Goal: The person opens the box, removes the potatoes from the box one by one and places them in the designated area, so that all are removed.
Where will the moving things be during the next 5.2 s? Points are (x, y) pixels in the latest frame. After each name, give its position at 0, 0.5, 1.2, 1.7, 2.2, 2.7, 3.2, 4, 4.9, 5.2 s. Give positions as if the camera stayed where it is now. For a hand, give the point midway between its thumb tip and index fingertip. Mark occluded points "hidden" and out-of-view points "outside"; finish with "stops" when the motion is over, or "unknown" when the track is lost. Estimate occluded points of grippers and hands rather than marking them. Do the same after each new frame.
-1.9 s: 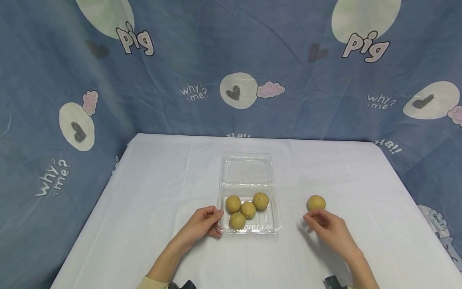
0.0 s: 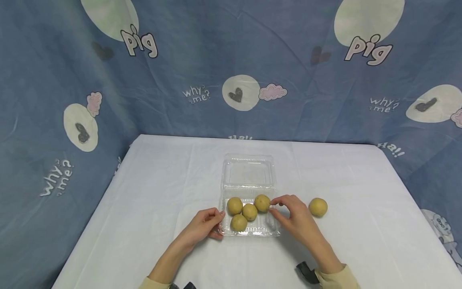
yellow potato: (262, 203) (262, 203) (262, 205) (262, 205) (261, 208) (261, 210) (263, 213) (270, 208) (281, 213) (285, 216)
right hand: (264, 206) (254, 202) (254, 200) (252, 203) (250, 206) (250, 209) (252, 213) (260, 206) (271, 213) (276, 214)

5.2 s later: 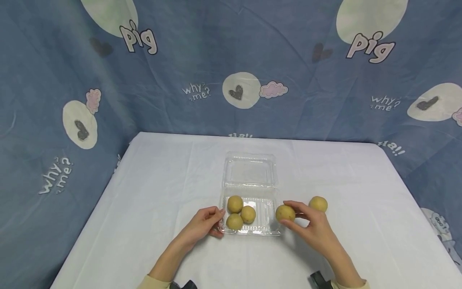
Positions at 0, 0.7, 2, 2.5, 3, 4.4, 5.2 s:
yellow potato: (285, 214) (294, 221) (316, 231) (325, 229) (326, 225) stops
right hand: (276, 213) (285, 220) (305, 226) (316, 220) (319, 217) (327, 226) (304, 244)

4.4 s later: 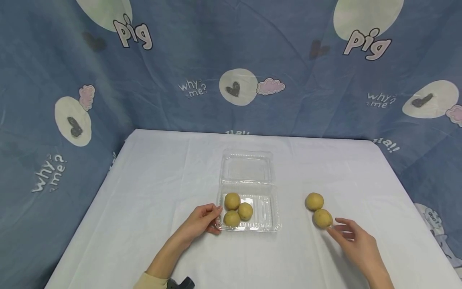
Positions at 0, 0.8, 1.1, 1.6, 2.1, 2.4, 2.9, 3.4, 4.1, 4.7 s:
right hand: (323, 223) (300, 241) (293, 239) (277, 229) (267, 224) (256, 223) (244, 216) (240, 207) (237, 207) (236, 208)

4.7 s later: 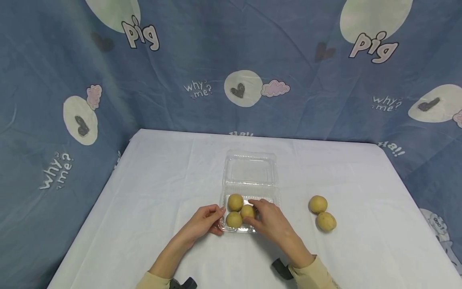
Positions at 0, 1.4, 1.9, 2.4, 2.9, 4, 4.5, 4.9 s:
small yellow potato: (248, 213) (250, 211) (255, 210) (259, 215) (266, 220) (282, 230) (289, 235) (293, 241)
right hand: (239, 209) (239, 209) (244, 209) (248, 214) (255, 219) (271, 228) (278, 233) (282, 237)

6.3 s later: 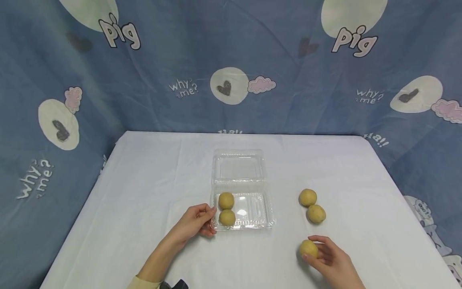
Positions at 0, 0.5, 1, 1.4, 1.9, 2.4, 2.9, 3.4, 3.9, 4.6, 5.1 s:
small yellow potato: (309, 250) (318, 248) (330, 242) (338, 235) (341, 224) (339, 217) (331, 209) (326, 204) stops
right hand: (297, 245) (305, 242) (319, 236) (331, 227) (334, 219) (332, 211) (325, 205) (322, 200) (320, 199) (330, 207) (318, 229)

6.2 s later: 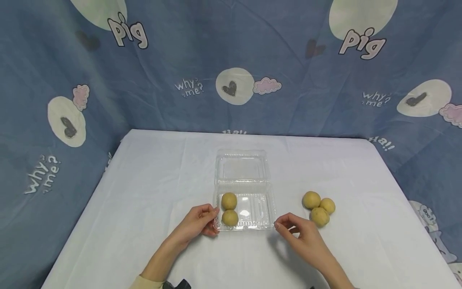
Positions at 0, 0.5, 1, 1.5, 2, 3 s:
right hand: (268, 224) (250, 217) (237, 211) (229, 208) (222, 212) (222, 216)

